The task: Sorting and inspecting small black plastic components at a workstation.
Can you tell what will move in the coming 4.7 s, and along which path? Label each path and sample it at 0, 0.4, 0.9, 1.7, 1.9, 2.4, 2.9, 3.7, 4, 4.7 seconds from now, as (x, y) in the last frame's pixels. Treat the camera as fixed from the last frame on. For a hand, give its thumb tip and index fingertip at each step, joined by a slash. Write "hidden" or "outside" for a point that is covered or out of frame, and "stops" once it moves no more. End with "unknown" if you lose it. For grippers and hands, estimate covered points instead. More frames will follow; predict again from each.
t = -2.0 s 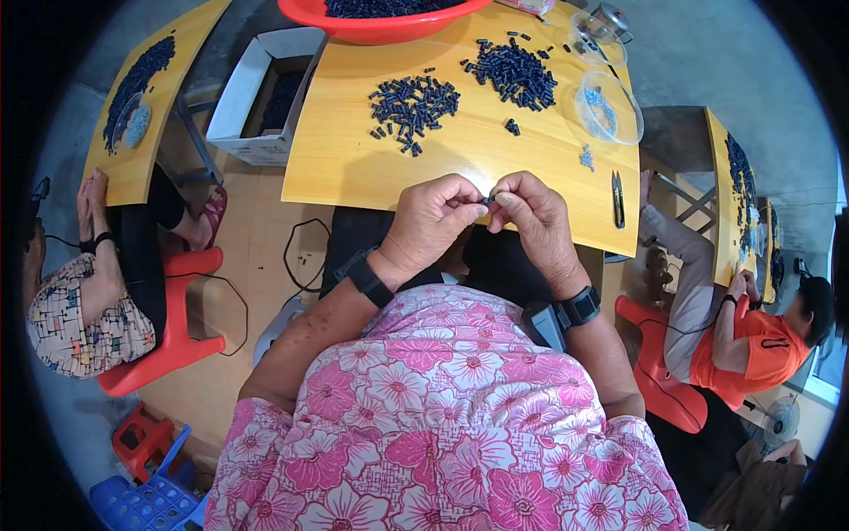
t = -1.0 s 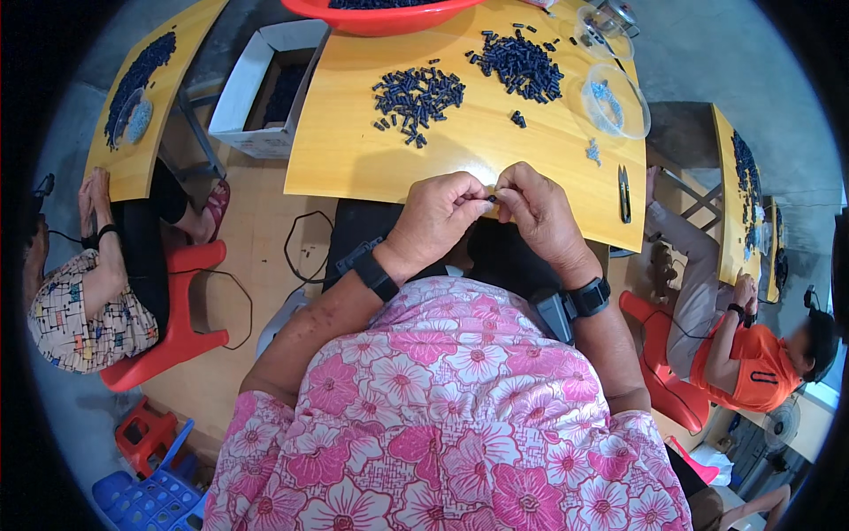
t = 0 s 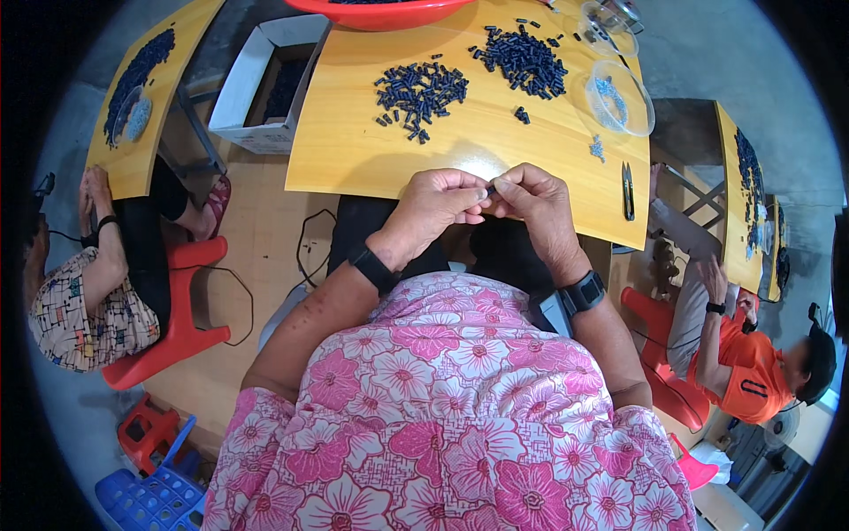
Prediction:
small black plastic tube component: (491, 191) (495, 191) (493, 197) (492, 200) (496, 200) (497, 193) (498, 187) (489, 186) (499, 184) (523, 180)
left hand: (480, 188)/(486, 190) (482, 192)/(487, 191) (485, 201)/(489, 196) (483, 205)/(488, 200) (487, 205)/(492, 201) (487, 180)/(490, 174) (487, 186)/(486, 181) (484, 187)/(481, 184) (479, 180)/(475, 180) (468, 171)/(468, 169)
right hand: (498, 182)/(495, 189) (505, 179)/(496, 190) (502, 188)/(500, 194) (501, 190)/(496, 197) (502, 191)/(499, 198) (499, 173)/(503, 176) (497, 133)/(493, 130) (517, 151)/(512, 146) (496, 175)/(496, 173) (575, 161)/(571, 154)

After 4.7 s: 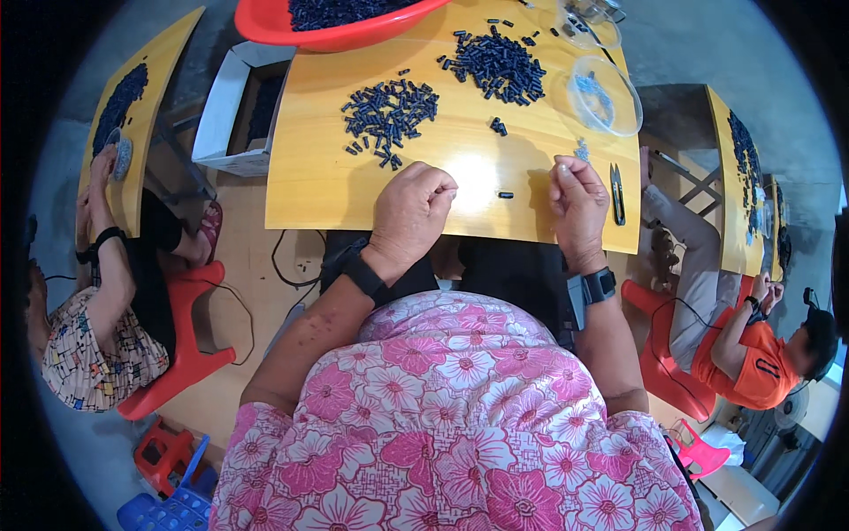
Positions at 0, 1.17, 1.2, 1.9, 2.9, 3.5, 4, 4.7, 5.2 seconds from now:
small black plastic tube component: (505, 195) (493, 195) (493, 194) (474, 191) (443, 126) (447, 141) stops
small black plastic cap: hidden hidden hidden hidden (471, 197) (469, 192) (466, 187) (449, 163) (454, 164)
left hand: (447, 190)/(447, 188) (479, 204)/(484, 205) (479, 203)/(486, 204) (463, 197)/(469, 200) (464, 203)/(465, 199) (462, 198)/(463, 193) (456, 194)/(459, 190) (436, 169)/(448, 167) (450, 170)/(461, 167)
right hand: (560, 169)/(555, 161) (495, 204)/(491, 191) (495, 204)/(490, 189) (475, 196)/(469, 189) (451, 127)/(446, 121) (457, 149)/(460, 145) (486, 176)/(481, 175) (469, 191)/(462, 166) (475, 182)/(466, 164)

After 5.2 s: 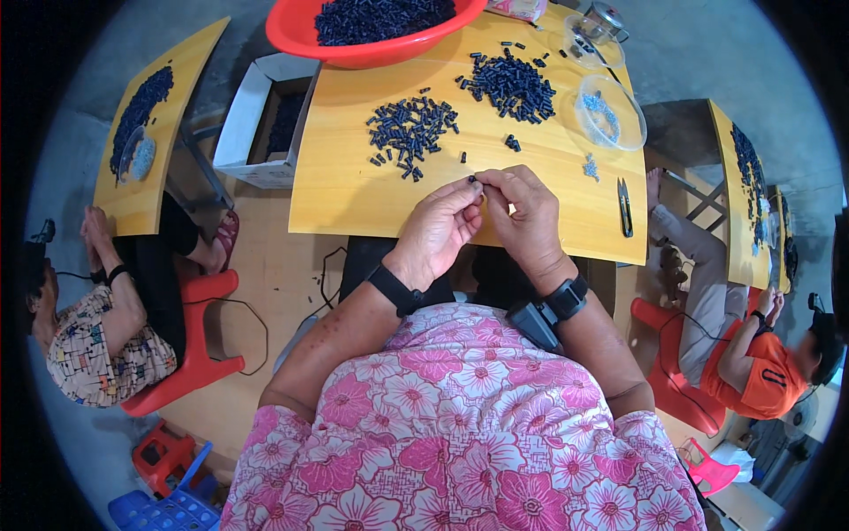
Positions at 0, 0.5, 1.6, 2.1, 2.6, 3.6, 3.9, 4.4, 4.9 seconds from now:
small black plastic cap: (471, 178) hidden (479, 188) (482, 188) (482, 191) (484, 195) (480, 195) (486, 199) hidden
left hand: (467, 184)/(477, 181) (471, 184)/(477, 184) (467, 188)/(477, 187) (469, 189)/(478, 188) (468, 189)/(475, 188) (473, 197)/(479, 195) (470, 198)/(478, 194) (474, 200)/(476, 198) (479, 224)/(479, 219)
right hand: (491, 195)/(483, 177) (486, 189)/(481, 180) (497, 185)/(488, 176) (495, 185)/(490, 178) (490, 195)/(485, 187) (493, 196)/(483, 187) (490, 192)/(479, 184) (492, 199)/(484, 191) (470, 166)/(456, 152)

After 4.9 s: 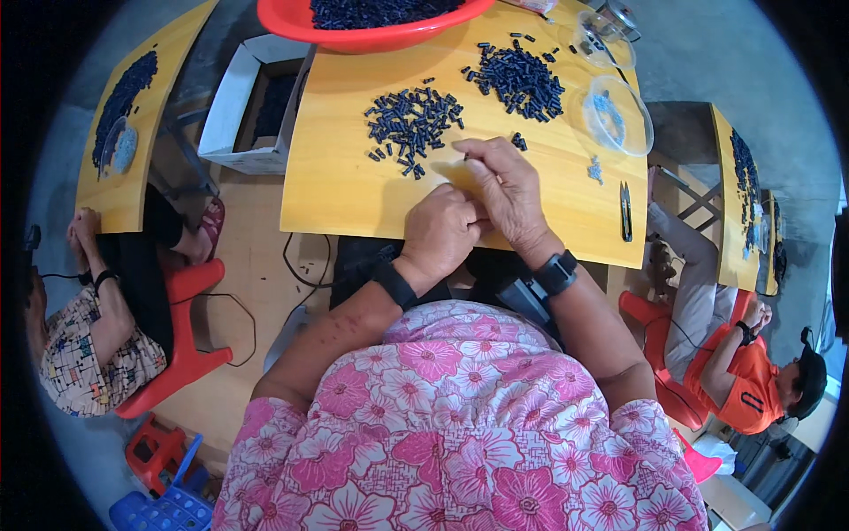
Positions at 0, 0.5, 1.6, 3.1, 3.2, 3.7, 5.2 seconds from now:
small black plastic cap: hidden hidden (491, 208) hidden hidden hidden (508, 221)
left hand: (479, 223)/(479, 218) (478, 227)/(472, 223) (481, 216)/(481, 210) (465, 210)/(473, 205) (468, 212)/(475, 208) (470, 215)/(478, 210) (499, 229)/(502, 219)
right hand: (474, 165)/(460, 149) (448, 180)/(436, 169) (519, 197)/(504, 183) (560, 186)/(560, 176) (535, 163)/(536, 156) (527, 154)/(528, 147) (513, 229)/(515, 224)

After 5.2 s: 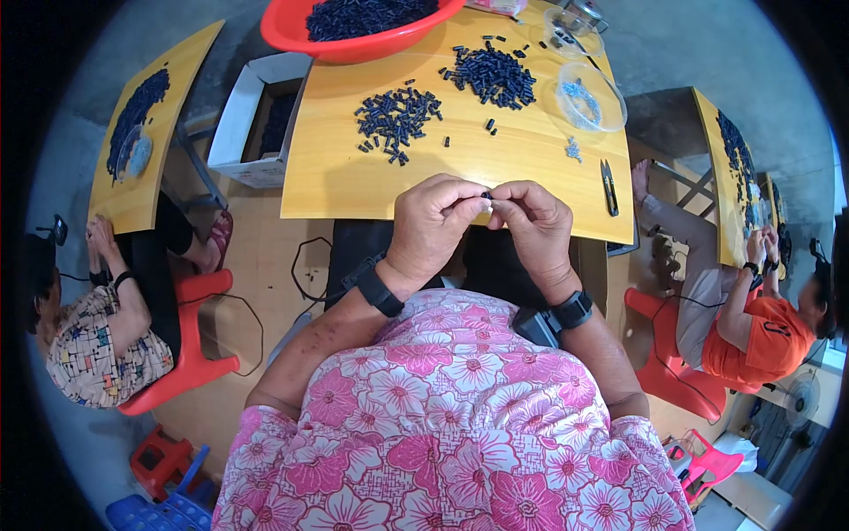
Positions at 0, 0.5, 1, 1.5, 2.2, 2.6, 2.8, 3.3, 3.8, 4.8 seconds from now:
right hand: (493, 204)/(494, 198) (496, 213)/(485, 200) (499, 208)/(496, 196) (587, 174)/(587, 174) (588, 174)/(586, 177) (585, 177)/(586, 180) (585, 173)/(586, 176) (585, 173)/(586, 175) (582, 166)/(579, 169) (504, 192)/(504, 189)

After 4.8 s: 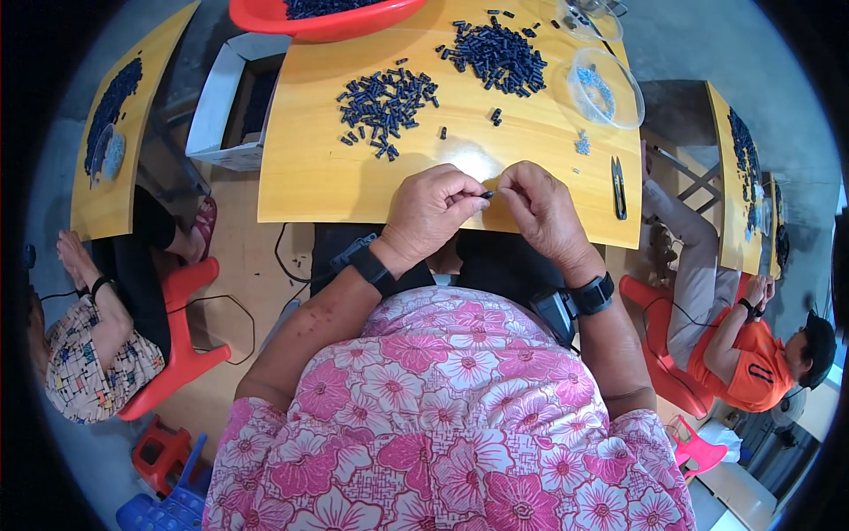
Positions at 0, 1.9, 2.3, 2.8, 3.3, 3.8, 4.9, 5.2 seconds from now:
small black plastic tube component: (443, 133) (443, 135) (448, 149) (475, 159) (471, 173) (466, 182) stops
small black plastic cap: (487, 195) (458, 186) (459, 186) (457, 181) (461, 186) (464, 187) hidden hidden
left hand: (477, 203)/(474, 196) (456, 194)/(450, 189) (455, 195)/(452, 189) (455, 191)/(448, 185) (455, 194)/(451, 190) (456, 195)/(450, 191) (452, 197)/(446, 198) (455, 192)/(451, 188)
right hand: (505, 191)/(506, 187) (454, 144)/(447, 132) (457, 157)/(460, 151) (480, 167)/(473, 150) (475, 175)/(466, 167) (471, 180)/(462, 170) (472, 191)/(457, 184) (474, 192)/(461, 179)

